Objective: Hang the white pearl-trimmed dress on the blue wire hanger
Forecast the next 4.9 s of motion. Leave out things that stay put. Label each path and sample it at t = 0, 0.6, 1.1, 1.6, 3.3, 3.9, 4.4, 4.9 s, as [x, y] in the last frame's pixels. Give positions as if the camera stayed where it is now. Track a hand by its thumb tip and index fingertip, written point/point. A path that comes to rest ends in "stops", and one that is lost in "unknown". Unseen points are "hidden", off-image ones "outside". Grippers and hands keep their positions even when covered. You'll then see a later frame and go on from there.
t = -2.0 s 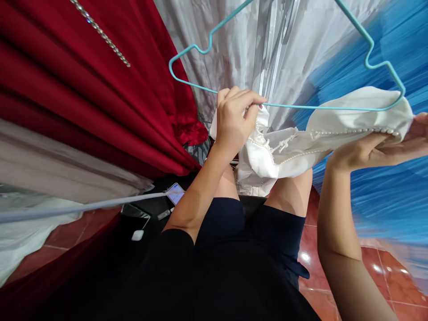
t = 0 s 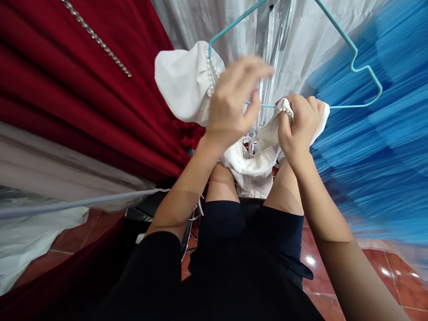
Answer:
blue wire hanger: [269, 106] [279, 105] [278, 109] [276, 111] [270, 114] [263, 116] [245, 111] [217, 110]
white pearl-trimmed dress: [247, 160] [261, 156] [262, 155] [263, 153] [250, 178] [246, 181] [236, 184] [257, 179]
left hand: [257, 90]/[274, 78] [267, 108]/[275, 111] [265, 110]/[274, 112] [263, 114]/[275, 117] [280, 122]/[288, 129] [187, 31]/[208, 18] [157, 74]/[201, 43] [210, 109]/[241, 104]
right hand: [281, 108]/[278, 109] [369, 119]/[388, 102] unknown

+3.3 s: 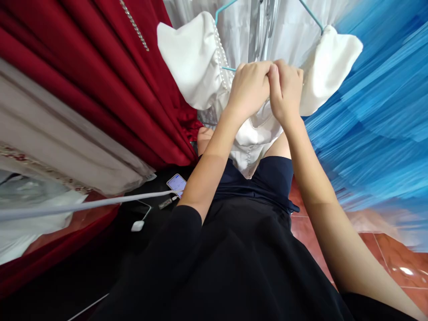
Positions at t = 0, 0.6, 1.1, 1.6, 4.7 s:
blue wire hanger: [266, 70] [260, 77] [247, 69] [227, 63] [260, 76]
white pearl-trimmed dress: [251, 134] [248, 129] [240, 132] [257, 132] [244, 145]
left hand: [274, 78]/[280, 84] outside [201, 5]/[221, 4] [224, 53]/[244, 65] [222, 42]/[221, 31]
right hand: [276, 68]/[267, 70] [272, 78]/[270, 85] [261, 73]/[263, 83] [278, 69]/[274, 73] [270, 80]/[275, 85]

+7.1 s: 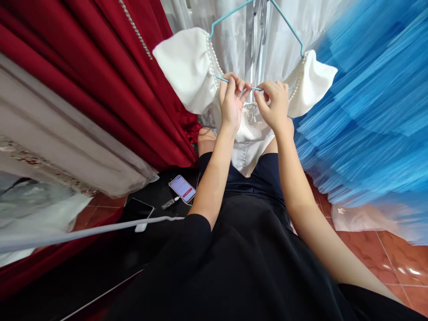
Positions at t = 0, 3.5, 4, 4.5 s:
blue wire hanger: [254, 88] [254, 79] [252, 80] [251, 82]
white pearl-trimmed dress: [249, 134] [252, 101] [249, 97] [242, 128]
right hand: [251, 89]/[256, 96] [266, 86]/[258, 76] [263, 88]/[258, 77] [262, 89]/[255, 81]

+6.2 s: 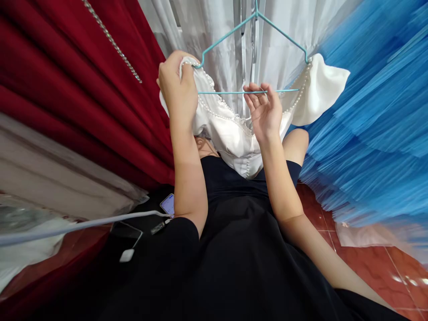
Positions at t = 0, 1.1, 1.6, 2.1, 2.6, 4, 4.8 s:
blue wire hanger: [241, 93] [246, 101] [247, 100] [241, 99] [246, 100] stops
white pearl-trimmed dress: [237, 143] [253, 148] [251, 154] [250, 154] [256, 153] [236, 160] [247, 151]
left hand: [186, 68]/[197, 64] [224, 95]/[226, 99] [215, 87]/[220, 96] [210, 85]/[216, 93] [217, 89]/[221, 96] unknown
right hand: [279, 77]/[257, 86] [262, 99]/[256, 99] [280, 101]/[312, 75] [312, 77]/[307, 71] [300, 90]/[292, 86] [265, 107]/[260, 105] [266, 106]/[259, 103]

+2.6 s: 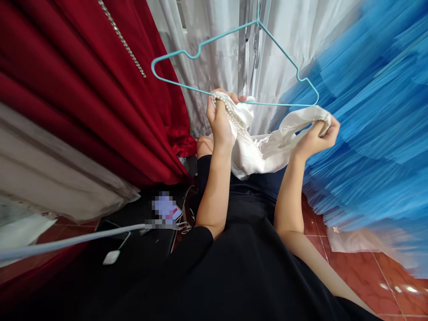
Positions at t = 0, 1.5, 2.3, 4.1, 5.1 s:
white pearl-trimmed dress: [254, 153] [234, 159] [245, 151] hidden [243, 147]
right hand: [298, 97]/[290, 93] [265, 110]/[260, 107] [266, 109]/[259, 106] unknown

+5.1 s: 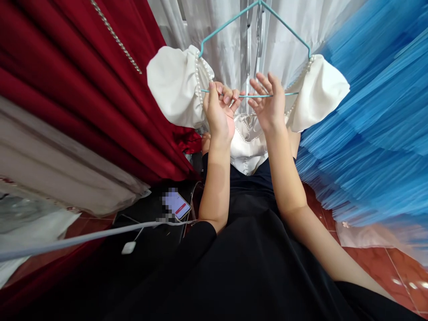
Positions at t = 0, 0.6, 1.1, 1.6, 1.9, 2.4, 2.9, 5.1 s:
blue wire hanger: [246, 96] [247, 100] [249, 100] [246, 98] [250, 96] [247, 99] [245, 100] [256, 97]
white pearl-trimmed dress: [247, 143] [245, 148] [244, 145] [242, 141] [251, 146] [254, 148] [254, 152] [245, 156]
left hand: [200, 72]/[221, 95] [230, 97]/[240, 108] [196, 70]/[200, 51] [168, 92]/[163, 84] [231, 87]/[227, 80] [219, 81]/[222, 74] [217, 80]/[218, 73] unknown
right hand: [267, 72]/[255, 84] [262, 85]/[267, 97] [258, 86]/[268, 97] [258, 84]/[267, 95] [259, 81]/[265, 97] [275, 95]/[274, 101] [302, 81]/[294, 69] [273, 96]/[280, 108]

